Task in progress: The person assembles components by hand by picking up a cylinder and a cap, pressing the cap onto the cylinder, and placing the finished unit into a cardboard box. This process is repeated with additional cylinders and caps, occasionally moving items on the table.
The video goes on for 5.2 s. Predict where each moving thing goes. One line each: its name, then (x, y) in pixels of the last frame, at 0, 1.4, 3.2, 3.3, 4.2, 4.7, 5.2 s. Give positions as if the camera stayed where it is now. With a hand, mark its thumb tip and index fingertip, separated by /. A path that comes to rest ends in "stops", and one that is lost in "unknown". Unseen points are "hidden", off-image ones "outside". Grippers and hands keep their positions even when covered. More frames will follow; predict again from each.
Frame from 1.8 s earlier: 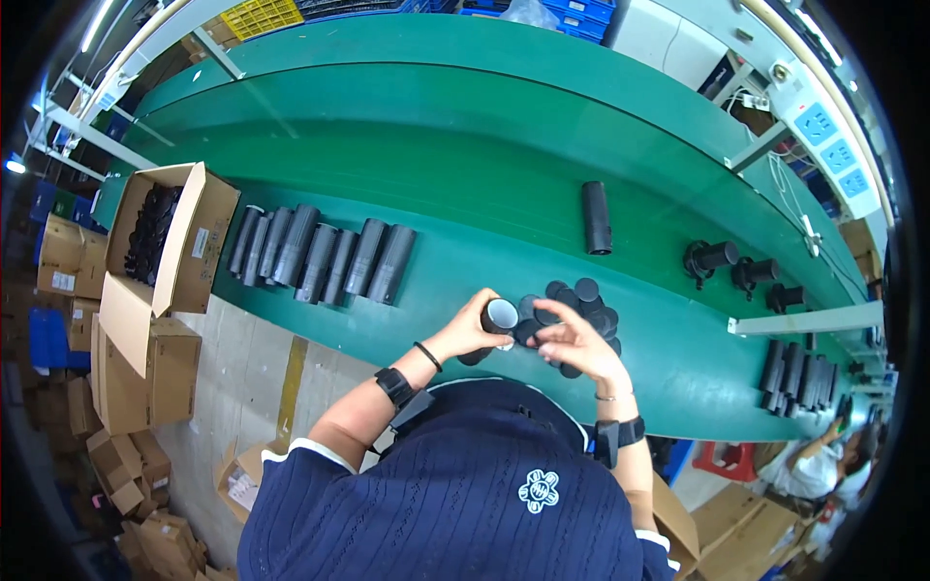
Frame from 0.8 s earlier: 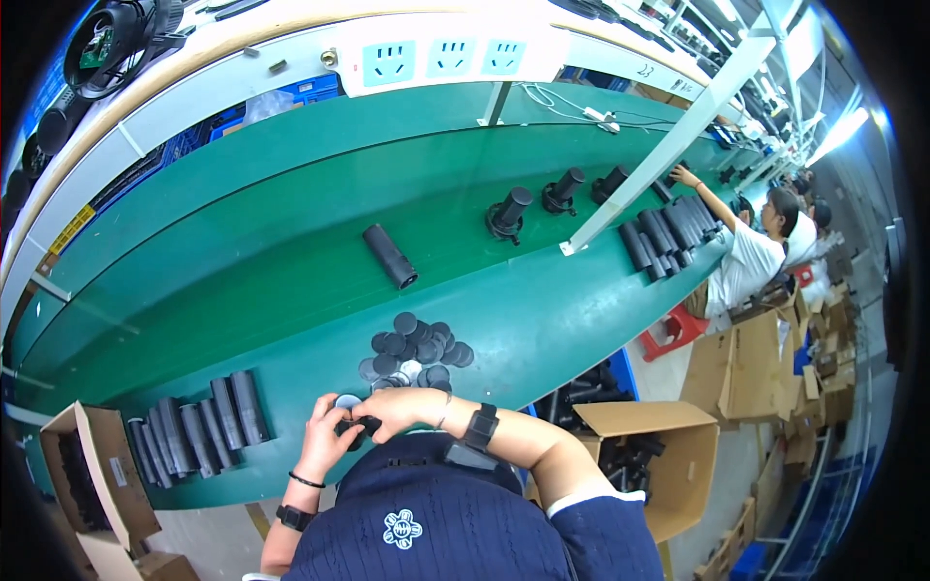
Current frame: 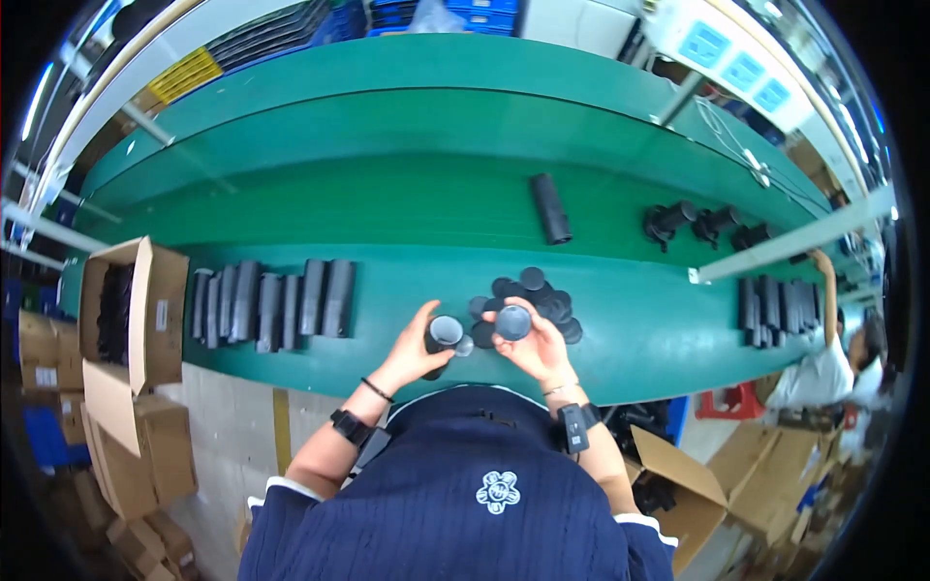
black plastic cylinder: (440, 341) (438, 348) (407, 334) (405, 330) (496, 206) stops
black plastic cylinder: (339, 298) (339, 298) (339, 298) (339, 298) (387, 318) (401, 338) (438, 349)
round black cap: (513, 322) (463, 342) (391, 311) (388, 308) hidden hidden hidden
left hand: (449, 350)/(439, 308) (475, 360)/(465, 327) (389, 304)/(411, 290) (384, 299)/(410, 287) (399, 316)/(387, 280) (420, 344)/(413, 305) (454, 371)/(468, 325)
right hand: (538, 314)/(509, 299) (473, 361)/(459, 330) (439, 373)/(431, 327) (439, 372)/(433, 325) (479, 303)/(478, 296) (465, 313)/(464, 309) (482, 322)/(469, 294)

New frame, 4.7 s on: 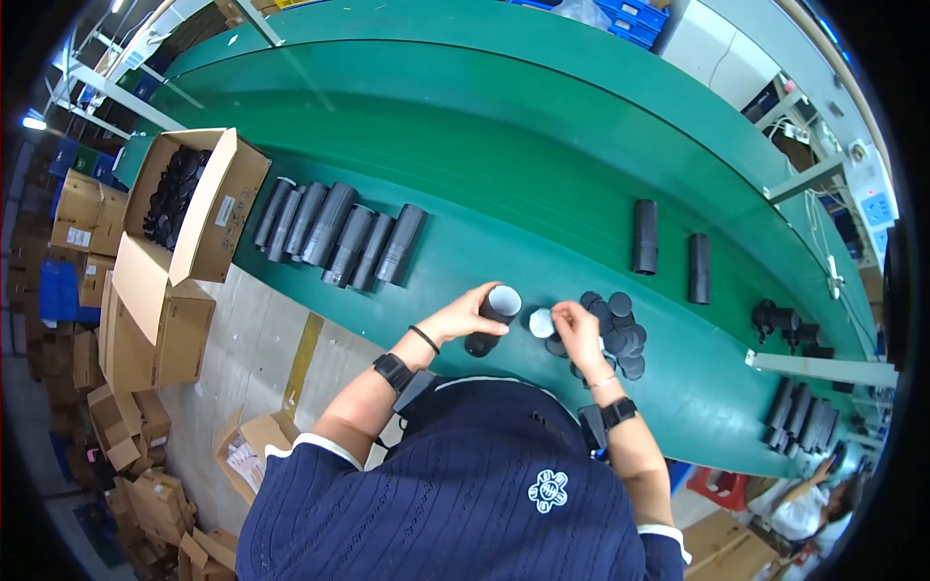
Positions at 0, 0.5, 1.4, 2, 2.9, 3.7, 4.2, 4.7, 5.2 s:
black plastic cylinder: (493, 320) (534, 349) (540, 333) (536, 323) (530, 339) stops
round black cap: (542, 322) (570, 322) (556, 362) (594, 347) (552, 336) (549, 337) (545, 336) stops
left hand: (509, 332)/(512, 289) (539, 375)/(568, 334) (543, 359)/(548, 314) (535, 348)/(527, 323) (551, 362)/(555, 316) (553, 356)/(553, 323) stops
right hand: (557, 316)/(557, 311) (584, 338)/(577, 303) (559, 380)/(552, 346) (622, 349)/(585, 324) (557, 359)/(557, 322) (553, 361)/(552, 327) stops

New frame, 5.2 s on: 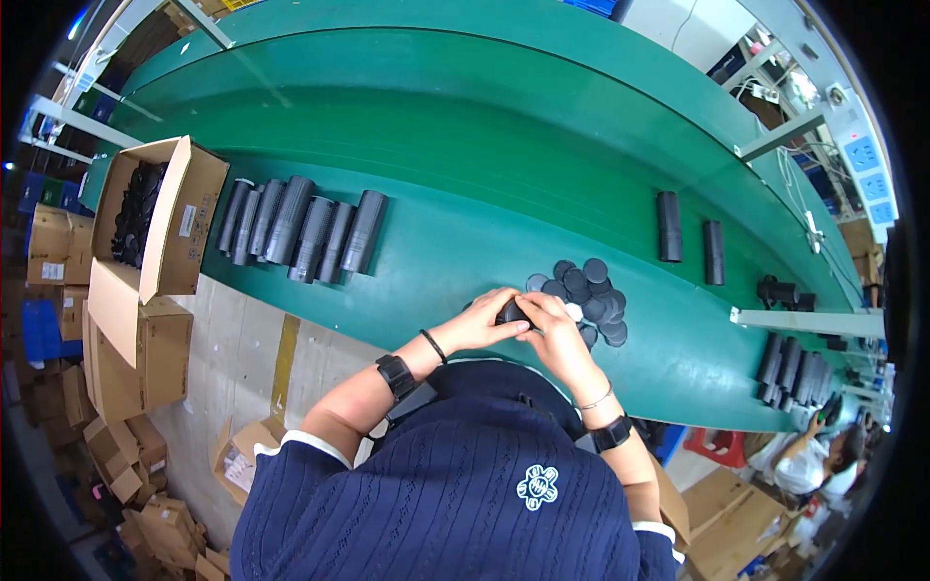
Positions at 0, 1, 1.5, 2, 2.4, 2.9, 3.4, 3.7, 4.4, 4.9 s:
black plastic cylinder: (504, 312) (501, 320) (491, 321) (502, 327) (500, 312) (500, 307) (506, 315) (517, 328) (511, 310) (512, 314)
round black cap: (517, 311) (507, 321) (501, 325) (520, 335) (594, 308) hidden hidden hidden hidden hidden
left hand: (526, 328)/(523, 297) (517, 334)/(519, 287) (517, 343)/(517, 287) (522, 367)/(527, 306) (512, 338)/(513, 295) (513, 332)/(513, 291) (519, 339)/(535, 299) (526, 356)/(546, 319) (524, 335)/(527, 292) (535, 346)/(531, 292)
right hand: (525, 336)/(520, 301) (517, 315)/(505, 303) (511, 321)/(500, 307) (530, 339)/(526, 324) (595, 317)/(598, 307) (542, 275)/(544, 272) (557, 293)/(552, 286) (560, 298)/(556, 289) (532, 337)/(536, 292) (535, 335)/(532, 297)

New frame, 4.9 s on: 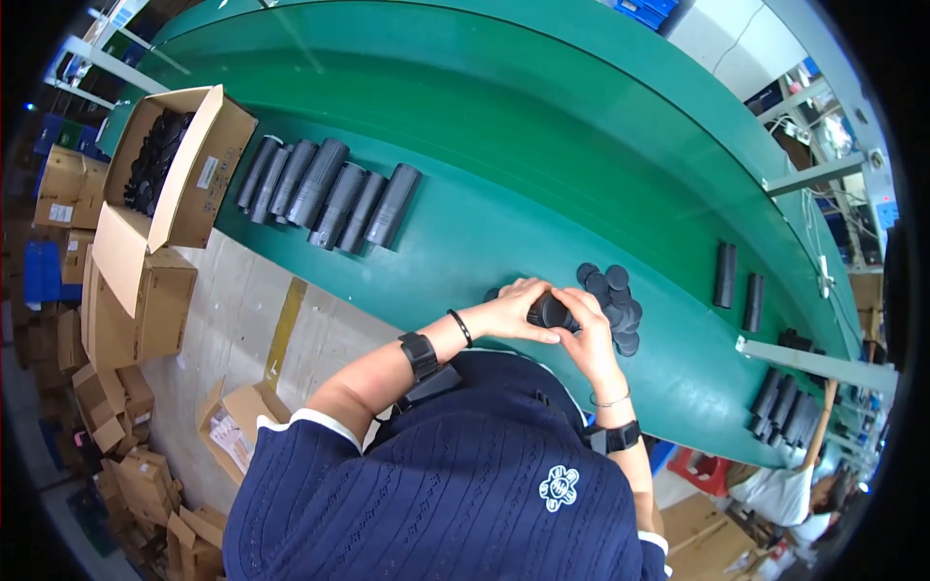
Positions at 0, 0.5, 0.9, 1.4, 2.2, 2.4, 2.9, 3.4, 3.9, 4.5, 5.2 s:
black plastic cylinder: (533, 308) (526, 307) (526, 306) (523, 304) (526, 305) (527, 305) (528, 304) (520, 296) (509, 289) (673, 244) (720, 260)
black plastic cylinder: (392, 205) (392, 205) (392, 205) (392, 205) (392, 205) (392, 205) (392, 205) (392, 205) (392, 205) (386, 210) (460, 226)
round black cap: (555, 309) (558, 313) (561, 314) (559, 310) (545, 317) (543, 319) (532, 310) (520, 304) (515, 294) hidden hidden
left hand: (553, 343)/(554, 289) (551, 353)/(560, 291) (546, 335)/(562, 293) (561, 334)/(562, 295) (549, 323)/(551, 290) (546, 327)/(549, 290) (538, 324)/(541, 279) (530, 325)/(535, 274) (529, 310)/(529, 264) (428, 194)/(407, 167) (483, 227)/(472, 178)
right hand: (555, 332)/(559, 293) (552, 338)/(566, 296) (553, 338)/(568, 296) (554, 334)/(564, 297) (556, 307)/(548, 292) (552, 303)/(541, 293) (538, 297)/(529, 289) (530, 299)/(520, 286) (529, 286)/(518, 275) (646, 277)/(664, 265) (598, 274)/(605, 267)

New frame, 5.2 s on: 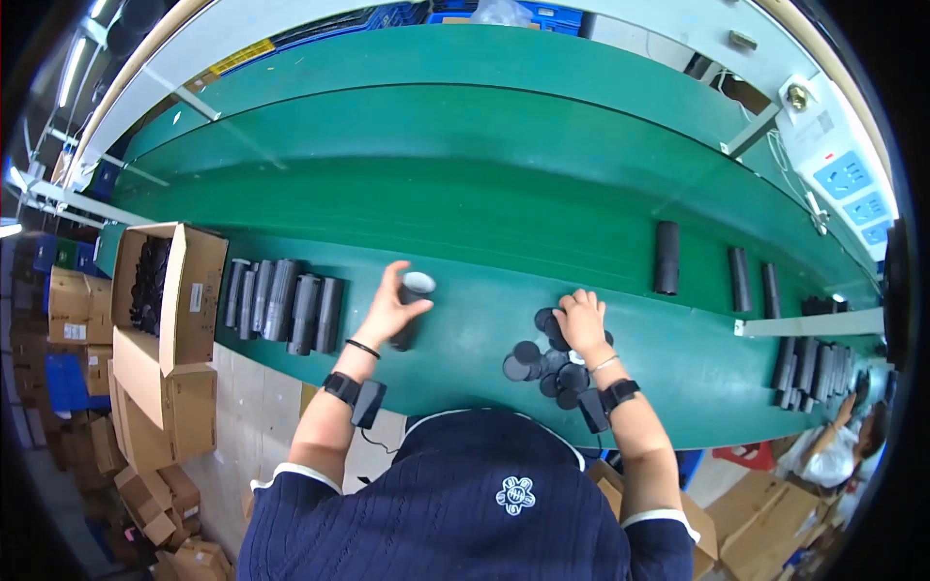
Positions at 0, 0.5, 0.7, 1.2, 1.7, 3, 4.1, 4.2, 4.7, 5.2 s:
black plastic cylinder: (411, 309) (455, 352) (456, 354) (480, 374) (479, 370) (481, 358) (485, 372) stops
round black cap: hidden hidden (551, 321) (524, 336) (524, 342) (538, 367) (508, 366) (506, 366) (500, 367) (492, 374)
left hand: (429, 307)/(409, 264) (476, 360)/(462, 320) (476, 369)/(465, 335) (493, 388)/(501, 343) (499, 385)/(500, 340) (494, 376)/(496, 336) (517, 388)/(508, 344) (517, 388)/(508, 345) (510, 377)/(507, 350) (503, 388)/(499, 344)
right hand: (559, 315)/(565, 306) (558, 324)/(556, 318) (564, 321)/(564, 312) (542, 334)/(538, 323) (527, 358)/(518, 323) (568, 369)/(537, 340) (517, 384)/(507, 352) (517, 384)/(507, 353) (504, 391)/(502, 356) (500, 374)/(491, 359)

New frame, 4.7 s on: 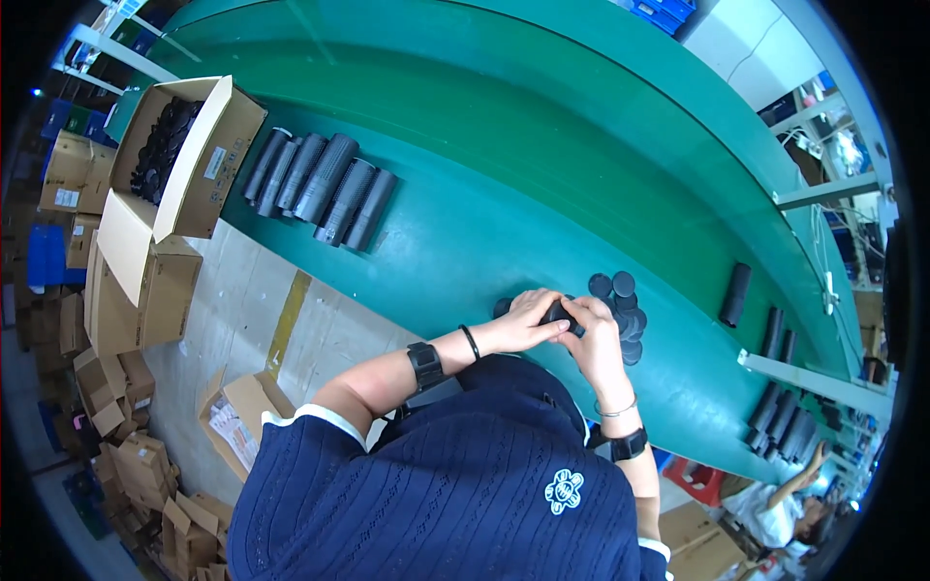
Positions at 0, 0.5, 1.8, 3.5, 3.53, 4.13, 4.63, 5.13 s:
black plastic cylinder: (539, 311) (542, 317) (550, 291) (719, 271) stops
black plastic cylinder: (371, 209) (371, 209) (371, 209) (511, 284) (511, 285) (526, 282) (546, 326) (538, 298)
round black cap: (561, 312) (546, 318) (516, 248) hidden hidden hidden hidden hidden
round black cap: hidden hidden hidden (585, 281) (586, 280) (609, 291) (593, 316) (605, 316)
left hand: (566, 325)/(565, 297) (554, 335)/(560, 289) (516, 230)/(535, 236) (522, 297)/(519, 273) (523, 298)/(518, 278) (543, 298)/(551, 261) (558, 352)/(584, 315) (557, 312)/(559, 270)
right hand: (557, 338)/(568, 301) (558, 319)/(548, 302) (539, 334)/(559, 283) (598, 280)/(598, 273) (598, 280)/(598, 273) (627, 299)/(625, 286) (614, 327)/(602, 289) (609, 326)/(615, 285)

